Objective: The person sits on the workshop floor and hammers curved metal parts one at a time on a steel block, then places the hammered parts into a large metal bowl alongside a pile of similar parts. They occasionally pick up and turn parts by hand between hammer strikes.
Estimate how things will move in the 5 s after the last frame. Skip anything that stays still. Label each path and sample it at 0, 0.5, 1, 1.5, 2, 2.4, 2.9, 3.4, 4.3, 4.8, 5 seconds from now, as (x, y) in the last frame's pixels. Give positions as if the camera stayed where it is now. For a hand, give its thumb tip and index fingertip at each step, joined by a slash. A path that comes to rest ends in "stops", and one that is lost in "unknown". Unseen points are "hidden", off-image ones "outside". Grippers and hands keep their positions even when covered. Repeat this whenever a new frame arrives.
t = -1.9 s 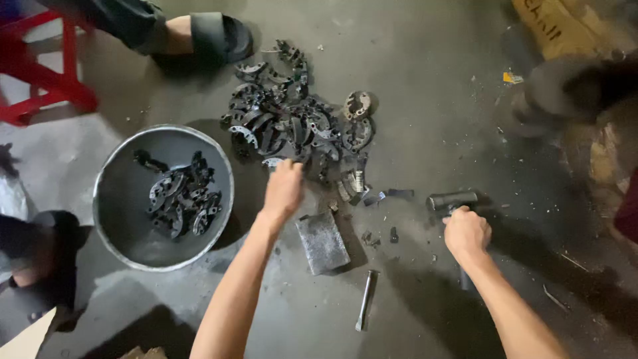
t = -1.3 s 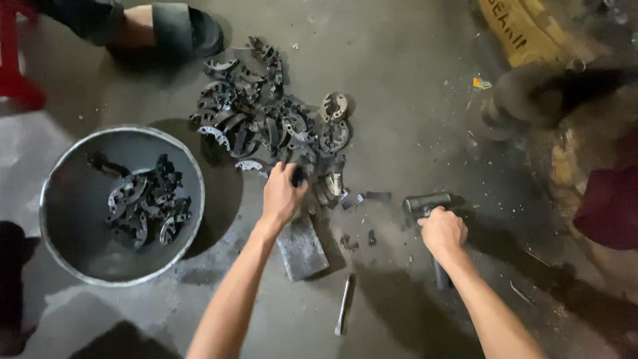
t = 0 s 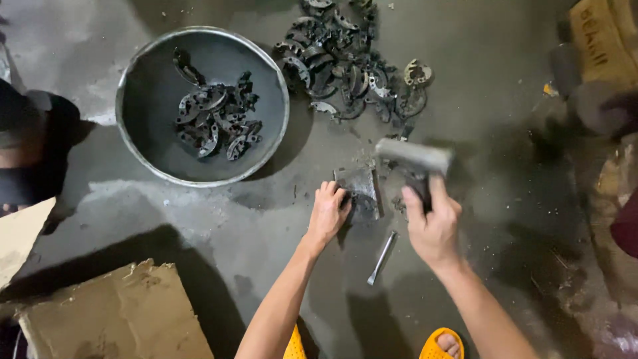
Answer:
metal hammer: (419, 177) (431, 204) (424, 218) (426, 225) (409, 211) (390, 201) (382, 206) (474, 210) (474, 224) (474, 224) (470, 228)
steel chisel: (382, 257) (382, 257) (382, 257) (382, 257) (382, 257) (382, 257) (382, 257) (382, 257) (373, 244) (377, 259) (384, 260)
curved metal clutch shoe: (345, 199) (346, 200) (347, 202) (359, 200) (351, 191) (353, 192) (346, 194) (382, 193) (386, 216) (382, 206) (382, 206)
left hand: (352, 203)/(344, 199) (352, 204)/(345, 203) (352, 205)/(342, 206) (361, 209)/(361, 204) (350, 211)/(341, 204) (355, 210)/(349, 207) (354, 211)/(348, 210) (375, 213)/(372, 210) (361, 269)/(366, 254) (368, 279)/(368, 278) (385, 267)/(384, 264)
right hand: (401, 186)/(406, 179) (400, 206)/(414, 222) (399, 214)/(404, 226) (421, 219)/(409, 219) (400, 225)/(407, 205) (374, 209)/(379, 210) (379, 220)/(388, 203) (462, 229)/(477, 211) (383, 218)/(388, 219) (417, 210)/(419, 197) (468, 239)/(476, 228)

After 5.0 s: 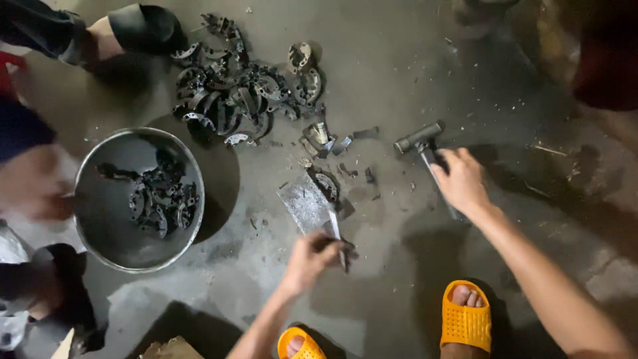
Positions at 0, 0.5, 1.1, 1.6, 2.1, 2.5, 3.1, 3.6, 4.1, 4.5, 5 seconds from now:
metal hammer: (429, 157) (424, 154) (432, 170) (420, 173) (412, 175) (399, 145) (408, 123) (411, 156) (413, 156) (405, 154) (400, 153)
steel chisel: (338, 241) (337, 159) (340, 163) (340, 166) (341, 166) (339, 171) (327, 165) (337, 173) (341, 177) (346, 176) (338, 177)
left hand: (341, 247)/(343, 244) (342, 167)/(342, 161) (347, 169)/(346, 165) (343, 171)/(346, 167) (345, 172)/(346, 168) (342, 173)/(344, 172) (330, 174)/(329, 168) (338, 181)/(341, 175) (340, 182)/(342, 179) (345, 178)/(346, 179) (334, 181)/(337, 181)
right hand: (437, 167)/(441, 151) (421, 180)/(428, 168) (420, 192)/(422, 172) (407, 195)/(408, 176) (403, 201)/(402, 182) (387, 166)/(382, 152) (401, 149)/(400, 135) (399, 180)/(397, 167) (401, 181)/(401, 170) (390, 175)/(393, 162) (390, 175)/(395, 157)

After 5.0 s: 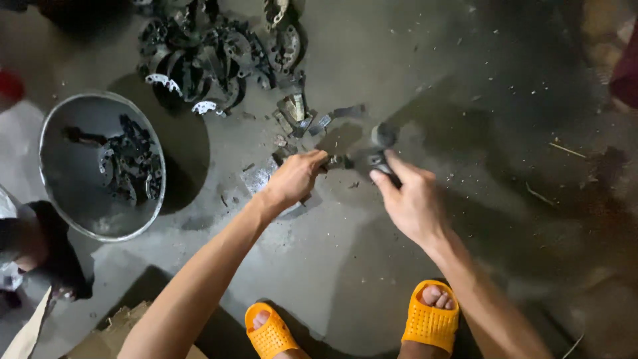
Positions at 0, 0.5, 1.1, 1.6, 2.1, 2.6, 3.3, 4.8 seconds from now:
metal hammer: (377, 160) (386, 164) (411, 162) (411, 162) (427, 149) (433, 147) (367, 168) (309, 109)
steel chisel: (325, 163) (304, 144) (222, 166) (201, 188) (238, 175) (282, 147) (293, 154) (292, 149)
left hand: (319, 167)/(323, 168) (306, 161)/(310, 152) (230, 179)/(227, 177) (209, 203)/(204, 202) (246, 180)/(244, 180) (286, 158)/(286, 155) (298, 164)/(295, 165) (293, 169)/(293, 162)
right hand: (373, 176)/(382, 152) (374, 176)/(381, 157) (297, 176)/(302, 166) (311, 173)/(315, 162) (390, 170)/(398, 157) (438, 166)/(451, 154) (374, 197)/(379, 183) (328, 125)/(335, 121)

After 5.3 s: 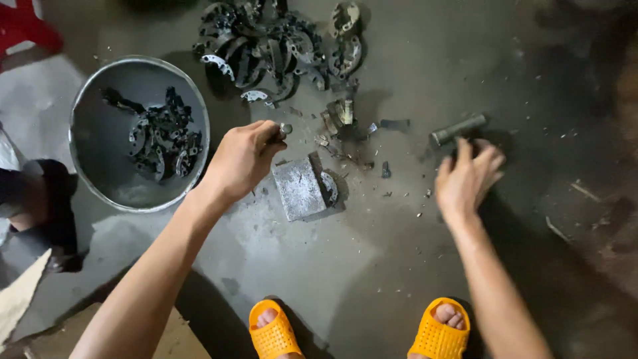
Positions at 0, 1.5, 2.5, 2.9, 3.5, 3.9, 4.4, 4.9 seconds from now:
metal hammer: (464, 145) (452, 155) (473, 159) (466, 169) (452, 175) (453, 175) (454, 181) (435, 173)
steel chisel: (283, 132) (278, 149) (359, 161) (360, 164) (366, 170) (366, 170) (364, 173) (351, 174)
curved metal clutch shoe: (329, 186) (328, 172) (337, 182) stops
left hand: (282, 149)/(276, 145) (278, 166)/(268, 164) (355, 173)/(361, 172) (356, 174)/(362, 173) (359, 175)/(362, 175) (358, 174)/(361, 175) (350, 177)/(359, 177) (348, 181)/(348, 182)
right hand: (445, 162)/(456, 144) (327, 181)/(330, 165) (450, 189)/(465, 174) (426, 207)/(435, 188) (415, 216)/(421, 196) (416, 216)/(422, 198) (415, 214)/(421, 202) (399, 203)/(406, 181)

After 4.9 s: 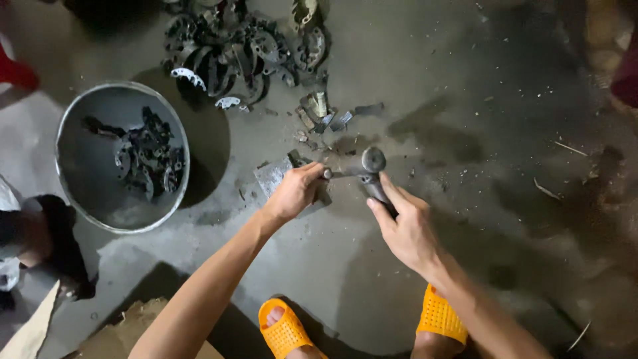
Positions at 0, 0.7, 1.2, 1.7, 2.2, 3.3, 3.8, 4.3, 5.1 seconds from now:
metal hammer: (371, 179) (390, 190) (385, 192) (368, 191) (336, 182) (357, 197) (354, 179) (456, 149) (445, 154)
steel chisel: (326, 175) (308, 155) (317, 157) (312, 161) (306, 164) (319, 175) (316, 171) (350, 196) hidden
curved metal clutch shoe: (315, 184) (315, 184) (315, 184) (315, 184) (315, 184) hidden hidden (314, 171) (274, 210)
left hand: (324, 182)/(324, 183) (312, 166)/(311, 164) (318, 168)/(321, 165) (312, 170)/(317, 166) (308, 172)/(315, 170) (316, 175)/(324, 175) (316, 179)/(319, 178) (302, 178)/(312, 166) (275, 221)/(263, 204)
right hand: (371, 200)/(376, 176) (383, 209)/(394, 187) (375, 212)/(386, 189) (365, 212)/(370, 188) (344, 204)/(340, 175) (354, 210)/(355, 195) (362, 202)/(361, 170) (453, 170)/(465, 154) (295, 221)/(293, 196)

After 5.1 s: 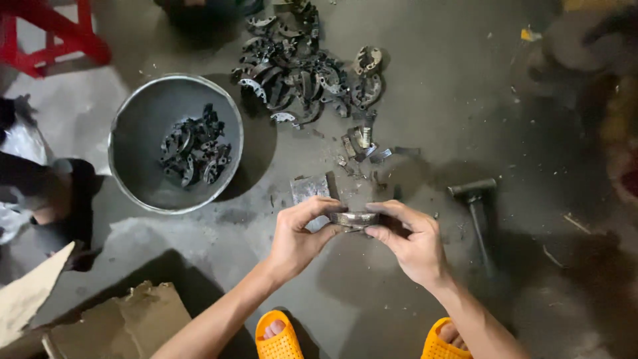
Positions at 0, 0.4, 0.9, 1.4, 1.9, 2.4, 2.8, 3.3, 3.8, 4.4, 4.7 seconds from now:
metal hammer: (477, 211) (477, 211) (477, 211) (477, 211) (478, 202) (440, 220) (462, 209) (441, 202) (435, 196) (394, 181) (429, 199)
steel chisel: hidden hidden (356, 224) (388, 232) (364, 174) (368, 191) (370, 193) (362, 170) (362, 179) (349, 188) (345, 179)
curved metal clutch shoe: (353, 218) (333, 219) (348, 192) (344, 212) stops
left hand: (350, 228)/(346, 211) (330, 229)/(323, 217) (371, 250)/(376, 236) (374, 239)/(379, 230) (374, 187)/(375, 184) (368, 199)/(372, 197) (362, 198)/(373, 193) (368, 183)/(370, 172) (357, 188)/(363, 185) (347, 197)/(352, 195) (344, 195)/(350, 190)
right hand: (363, 233)/(366, 211) (345, 214)/(351, 199) (351, 188)/(351, 185) (393, 193)/(393, 183) (474, 224)/(488, 210) (433, 232)/(441, 217) (443, 214)/(457, 207) (437, 210)/(441, 194) (432, 204)/(433, 190) (394, 196)/(399, 183) (427, 212)/(437, 199)

